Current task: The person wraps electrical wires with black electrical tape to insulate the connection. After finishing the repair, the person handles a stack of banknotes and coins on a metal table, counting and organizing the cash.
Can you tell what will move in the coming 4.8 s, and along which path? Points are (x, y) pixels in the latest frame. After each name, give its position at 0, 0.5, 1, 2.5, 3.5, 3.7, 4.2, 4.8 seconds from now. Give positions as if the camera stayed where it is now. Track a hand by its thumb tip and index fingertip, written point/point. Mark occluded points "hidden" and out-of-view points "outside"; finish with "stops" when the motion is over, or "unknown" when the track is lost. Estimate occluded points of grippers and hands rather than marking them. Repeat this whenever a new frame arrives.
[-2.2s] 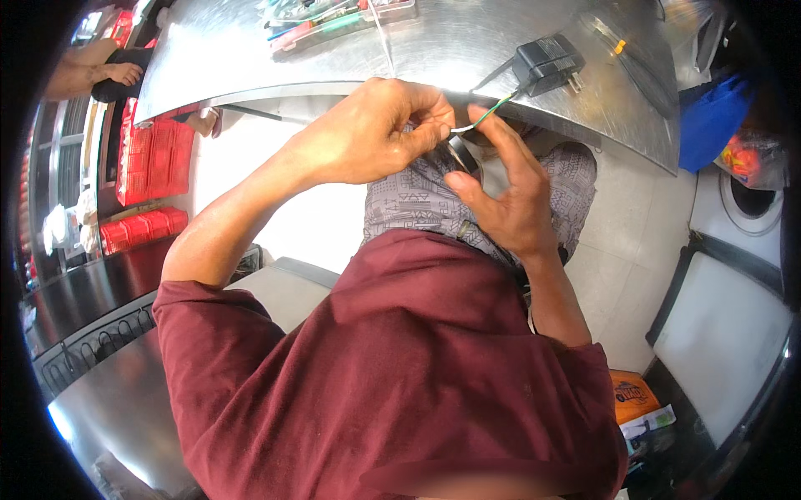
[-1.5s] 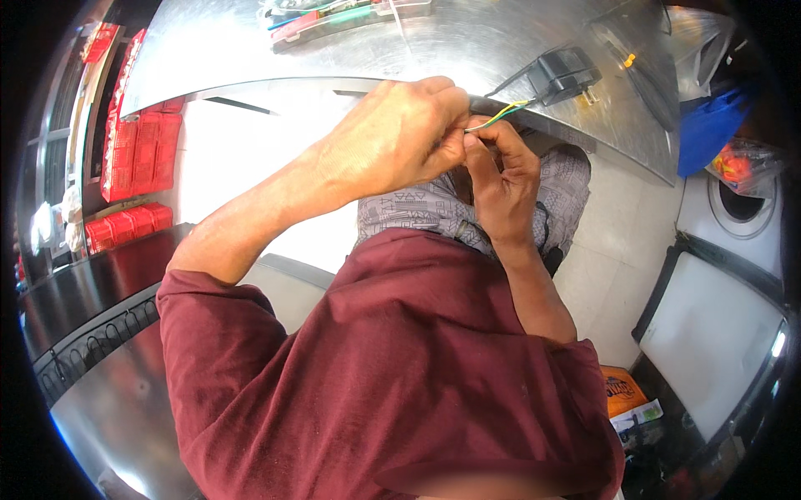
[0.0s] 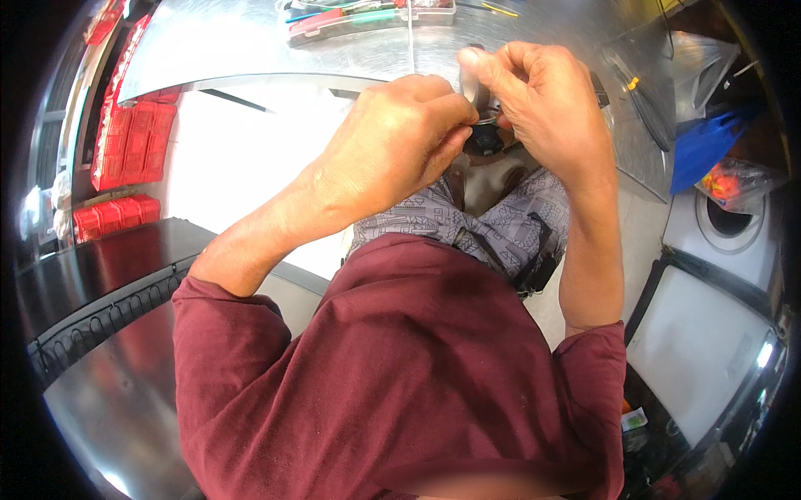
black electrical tape roll: (473, 77) (488, 65) (473, 71) hidden (502, 158) (512, 128) (490, 53) (475, 45)
black power adapter with wires: (598, 90) (575, 93) (575, 92) (563, 93) (566, 91) (566, 92) hidden hidden
thin white cable: (412, 43) (416, 11) outside (414, 39) (408, 37) (409, 35) (410, 30) (404, 20)
left hand: (460, 131)/(466, 118) (467, 97)/(475, 84) (471, 88)/(461, 86) (448, 131)/(449, 121) (444, 114)/(447, 96) (443, 110)/(439, 93) (442, 108)/(443, 95) (453, 92)/(452, 82)
right hand: (469, 57)/(495, 88) (460, 128)/(480, 96) (444, 120)/(444, 115) (466, 138)/(464, 138) (485, 156)/(480, 139) (515, 155)/(507, 131) (481, 66)/(506, 77) (479, 63)/(500, 62)

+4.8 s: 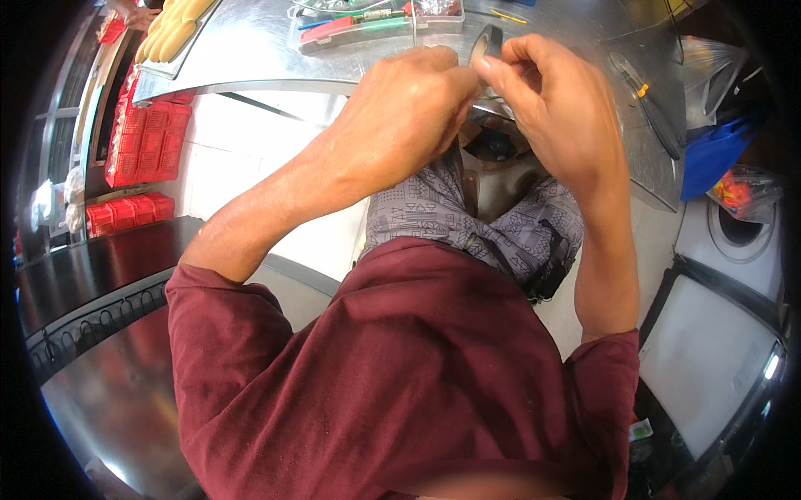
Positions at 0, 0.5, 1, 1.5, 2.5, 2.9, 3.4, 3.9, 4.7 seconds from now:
black electrical tape roll: (484, 52) (490, 95) (457, 88) (460, 142) (464, 145) (482, 140) (469, 68) (456, 77) (450, 92)
black power adapter with wires: hidden (557, 80) (555, 82) (550, 82) (543, 88) (541, 86) hidden hidden hidden
thin white cable: (414, 27) (422, 26) (411, 39) (396, 43) (396, 53) (390, 51) (390, 47) (389, 34) (400, 13)
left hand: (463, 99)/(462, 89) (470, 105)/(463, 90) (467, 116)/(445, 119) (449, 116)/(435, 118) (434, 126)/(427, 116) (427, 116)/(424, 108) (425, 116)/(421, 105) (440, 106)/(450, 84) (431, 75)/(431, 67)
right hand: (489, 71)/(510, 70) (513, 128)/(520, 115) (437, 144)/(443, 135) (458, 154)/(463, 153) (456, 128)/(450, 127) (486, 158)/(481, 129) (468, 62)/(486, 87) (489, 84)/(492, 79) (473, 77)/(478, 74)

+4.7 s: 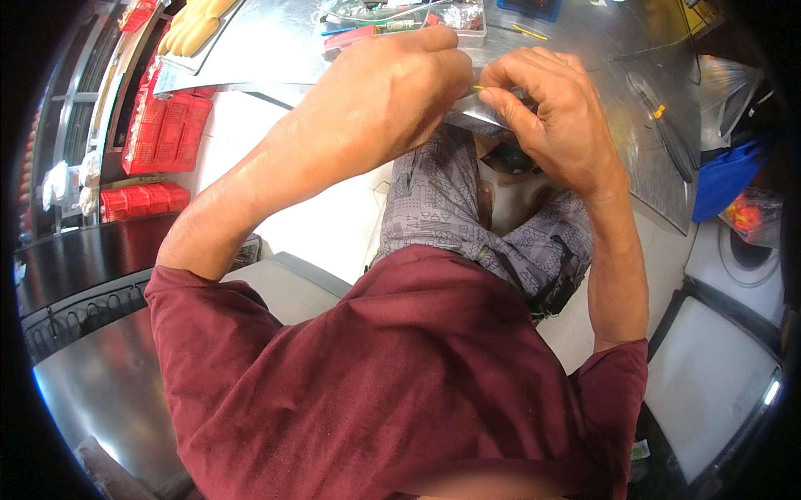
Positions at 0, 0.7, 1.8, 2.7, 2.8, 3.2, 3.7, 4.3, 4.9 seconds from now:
black electrical tape roll: (469, 106) (463, 118) (486, 134) (506, 51) (493, 47) (463, 76) (453, 93) (454, 95) (465, 153)
black power adapter with wires: hidden (576, 86) (557, 87) (553, 79) (553, 78) (551, 75) (541, 84) (540, 90) (531, 88)
thin white cable: (422, 25) (432, 8) (431, 17) (427, 10) (426, 10) (408, 31) (399, 50) (412, 35) (401, 57)
left hand: (451, 89)/(452, 81) (466, 75)/(457, 83) (464, 88)/(461, 101) (462, 86)/(454, 84) (458, 89)/(448, 86) (450, 106)/(446, 96) (448, 122)/(459, 104) (450, 107)/(444, 95) (437, 122)/(434, 115)
right hand: (492, 93)/(497, 90) (475, 116)/(475, 90) (469, 168)/(480, 151) (518, 66)/(519, 73) (510, 48)/(514, 65) (503, 107)/(503, 92) (492, 124)/(493, 111) (432, 138)/(428, 126) (466, 156)/(468, 163)

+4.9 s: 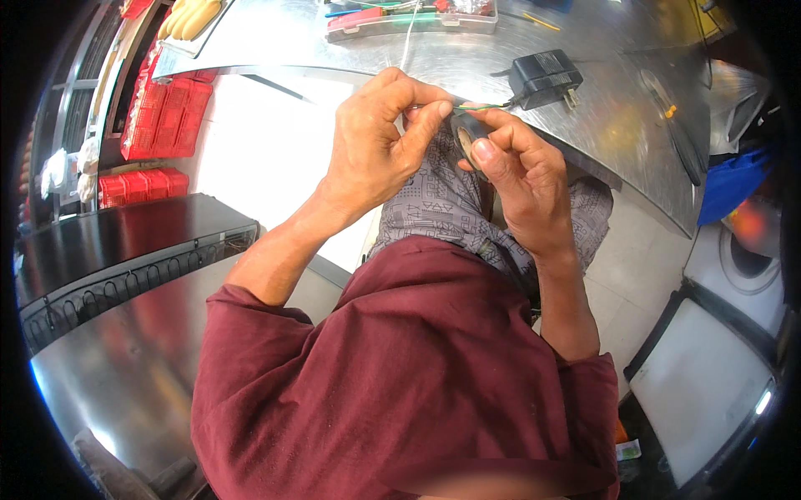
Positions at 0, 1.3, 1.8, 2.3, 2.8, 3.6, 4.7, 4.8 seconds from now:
black electrical tape roll: (472, 142) (469, 134) (478, 137) (503, 121) (462, 65) (455, 122) stops
thin white cable: (408, 41) (413, 53) (416, 49) (409, 48) (406, 40) (418, 23) (402, 43) (403, 42)
left hand: (444, 109)/(441, 102) (452, 120)/(449, 113) (455, 115)/(450, 109) (446, 118)/(447, 108) (447, 119)/(447, 104) (456, 88)/(451, 90) (435, 111)/(439, 102) (434, 114)/(437, 105)
right hand: (474, 146)/(475, 154) (456, 147)/(461, 134) (467, 148)/(466, 129) (499, 150)/(504, 126) (447, 54)/(481, 82) (443, 124)/(444, 112) (454, 127)/(448, 119) (447, 129)/(447, 125)

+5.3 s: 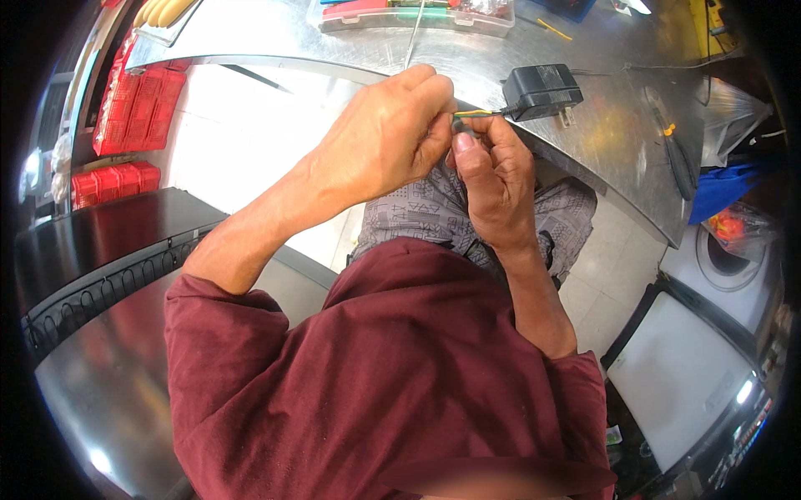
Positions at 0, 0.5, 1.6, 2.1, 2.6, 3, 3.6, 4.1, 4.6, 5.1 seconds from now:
black electrical tape roll: (462, 130) (480, 149) (463, 53) (459, 89) (455, 124) (452, 136) (458, 134) (456, 131) (446, 134) (452, 137)
black power adapter with wires: (542, 91) (548, 91) hidden (550, 81) (534, 84) (528, 83) (527, 83) (525, 85) stops
thin white cable: (414, 37) (409, 31) (414, 12) (412, 23) (410, 34) (395, 38) (398, 43) (400, 32) (391, 31) (392, 41)
left hand: (442, 122)/(432, 113) (446, 105)/(442, 99) (447, 90)/(468, 72) (465, 57)/(463, 44) (435, 100)/(431, 102) (438, 115)/(443, 106) (444, 115)/(450, 106) (436, 116)/(439, 105) (428, 116)/(432, 106) (432, 117)/(428, 112)
right hand: (457, 136)/(451, 131) (490, 142)/(472, 123) (498, 63)/(506, 92) (445, 94)/(429, 64) (456, 143)/(455, 143) (446, 156)/(461, 155) (448, 147)/(458, 132) (442, 143)/(447, 129) (427, 147)/(436, 125) (438, 147)/(438, 130)

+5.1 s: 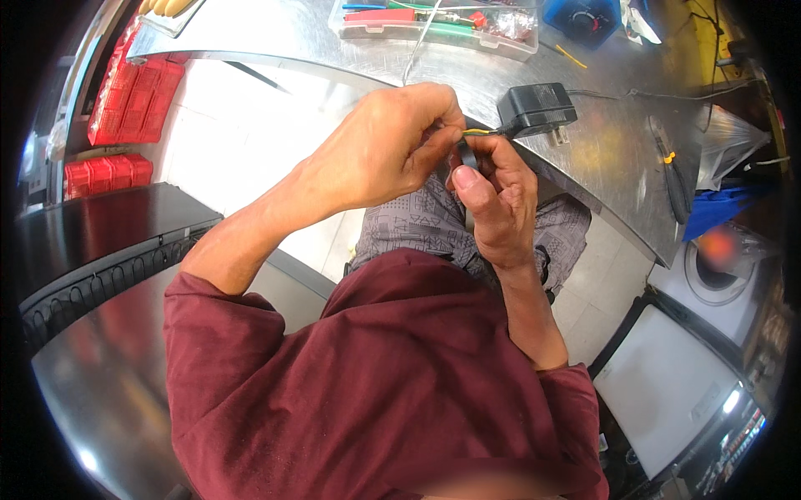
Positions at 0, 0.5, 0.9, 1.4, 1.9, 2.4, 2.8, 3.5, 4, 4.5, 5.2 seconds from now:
black electrical tape roll: (467, 157) (478, 167) (507, 146) (480, 67) (468, 125) (441, 112) (444, 148) (459, 145) (471, 155) (475, 170) (475, 63)
black power adapter with wires: (537, 110) (539, 110) (541, 107) (539, 101) (536, 95) (539, 89) (531, 94) (524, 93) (525, 95) (529, 91) hidden
thin white cable: (414, 55) (410, 51) (404, 50) (405, 39) (414, 36) (424, 34) (431, 32) (402, 46) (409, 43) (404, 37) (391, 37)
left hand: (448, 136)/(445, 131) (449, 125)/(449, 119) (442, 132)/(447, 118) (442, 130)/(450, 113) (460, 94)/(463, 80) (471, 82)/(470, 85) (461, 114)/(451, 116) (449, 123)/(440, 123) (447, 128)/(436, 124) (443, 115)/(432, 115) (431, 121)/(433, 106)
right hand: (454, 168)/(452, 149) (472, 170)/(460, 142) (516, 175)/(500, 152) (476, 59)/(501, 96) (456, 146)/(468, 126) (428, 120)/(436, 100) (443, 166)/(447, 161) (456, 152)/(450, 126) (457, 157)/(451, 140) (485, 156)/(459, 133) (475, 53)/(486, 92)

